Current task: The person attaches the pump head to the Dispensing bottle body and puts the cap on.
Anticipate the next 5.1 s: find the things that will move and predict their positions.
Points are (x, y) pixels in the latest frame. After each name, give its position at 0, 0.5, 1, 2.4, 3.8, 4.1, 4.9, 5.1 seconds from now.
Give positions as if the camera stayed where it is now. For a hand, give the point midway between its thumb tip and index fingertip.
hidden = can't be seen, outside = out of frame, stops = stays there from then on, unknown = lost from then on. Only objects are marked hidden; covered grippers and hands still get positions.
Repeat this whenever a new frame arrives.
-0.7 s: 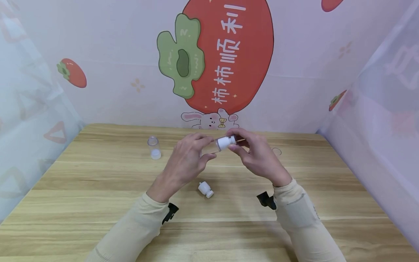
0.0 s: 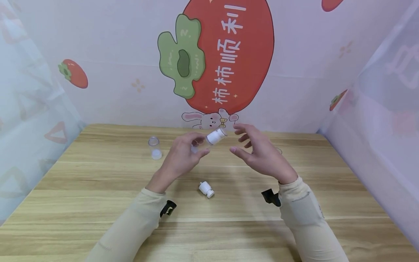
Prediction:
clear bottle with white pump and clear cap: (209, 140) (199, 140) (192, 144) (186, 146) stops
left hand: (205, 146) (196, 145) (190, 146) (184, 147) (154, 138) (154, 144) (154, 144) (155, 140)
right hand: (229, 140) (225, 147) (217, 159) (207, 177) (201, 188) (202, 187) (202, 191) (203, 192)

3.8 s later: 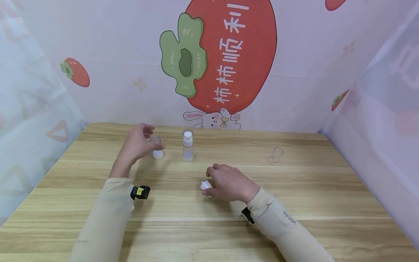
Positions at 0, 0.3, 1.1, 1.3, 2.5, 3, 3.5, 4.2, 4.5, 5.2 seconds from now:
clear bottle body with white base: (156, 148) (157, 148) (157, 147) (157, 143) (170, 133) (174, 130) (183, 133) (194, 141) (197, 145) (202, 154)
white pump head: (206, 187) (206, 187) (206, 187) (206, 187) (205, 188) (209, 180) (215, 171) (224, 157) (228, 153) (231, 149)
left hand: (155, 137) (155, 143) (155, 143) (156, 139) (172, 133) (176, 129) (184, 134) (195, 145) (197, 151) (202, 159)
right hand: (203, 187) (203, 187) (204, 191) (204, 192) (203, 191) (205, 183) (213, 174) (220, 161) (222, 156) (225, 152)

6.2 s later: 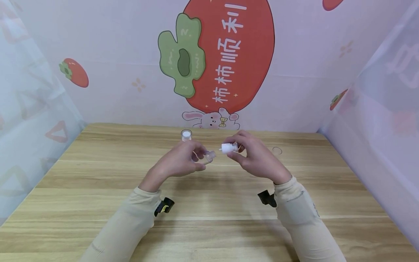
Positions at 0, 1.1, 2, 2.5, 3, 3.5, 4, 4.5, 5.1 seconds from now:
white pump head: (228, 148) (226, 148) (224, 151) stops
right hand: (223, 151) (221, 152) (218, 154) (216, 155) (215, 155) (215, 155) (216, 155) (219, 156) (220, 153)

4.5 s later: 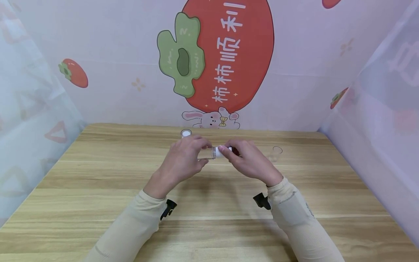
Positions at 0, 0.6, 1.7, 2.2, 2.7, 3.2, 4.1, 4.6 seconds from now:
right hand: (219, 155) (220, 152) (217, 152) (216, 152) (216, 151) (215, 151) (218, 146) (218, 151)

